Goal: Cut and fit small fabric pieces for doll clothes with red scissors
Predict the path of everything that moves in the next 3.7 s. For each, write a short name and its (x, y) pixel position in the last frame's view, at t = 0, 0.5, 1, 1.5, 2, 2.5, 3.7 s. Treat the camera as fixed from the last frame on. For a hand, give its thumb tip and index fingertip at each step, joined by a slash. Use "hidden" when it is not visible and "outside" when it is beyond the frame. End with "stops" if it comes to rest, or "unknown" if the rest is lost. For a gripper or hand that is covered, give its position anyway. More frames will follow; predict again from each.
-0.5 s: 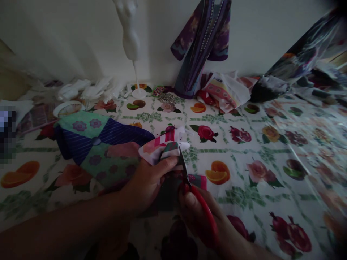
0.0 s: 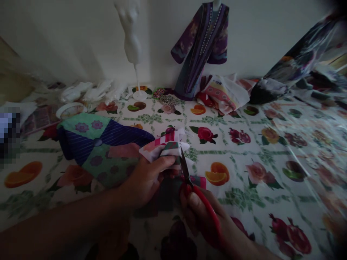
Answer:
left hand: (179, 155)/(177, 150) (175, 147)/(175, 149) (180, 155)/(182, 144) (172, 144)/(177, 146) (178, 156)/(178, 148) (183, 155)/(182, 146) (184, 159)/(180, 145)
right hand: (185, 193)/(186, 215) (186, 191)/(188, 214) (188, 188)/(192, 214) (187, 187)/(192, 215) (191, 187)/(190, 213) stops

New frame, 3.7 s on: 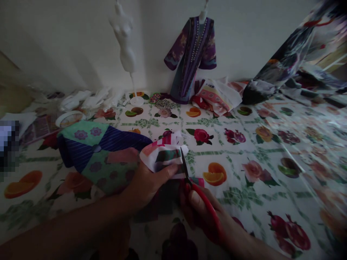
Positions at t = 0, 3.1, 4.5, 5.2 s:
red-handled scissors: (191, 187) (216, 224) (214, 204) (207, 198)
pink, white and green striped fabric piece: (165, 155) (169, 197) (165, 173) (165, 169)
left hand: (180, 161)/(177, 148) (175, 176)/(164, 175) (164, 142)/(163, 143) unknown
right hand: (186, 190)/(186, 214) (210, 250)/(204, 241) (223, 235)/(206, 216) (207, 218)/(197, 212)

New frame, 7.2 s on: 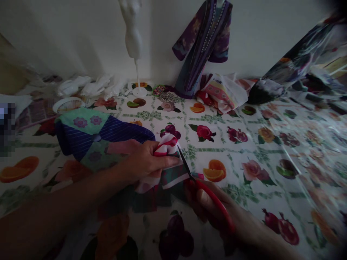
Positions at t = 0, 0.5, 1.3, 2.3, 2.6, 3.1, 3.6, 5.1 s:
left hand: (183, 160)/(168, 163) (181, 156)/(169, 161) stops

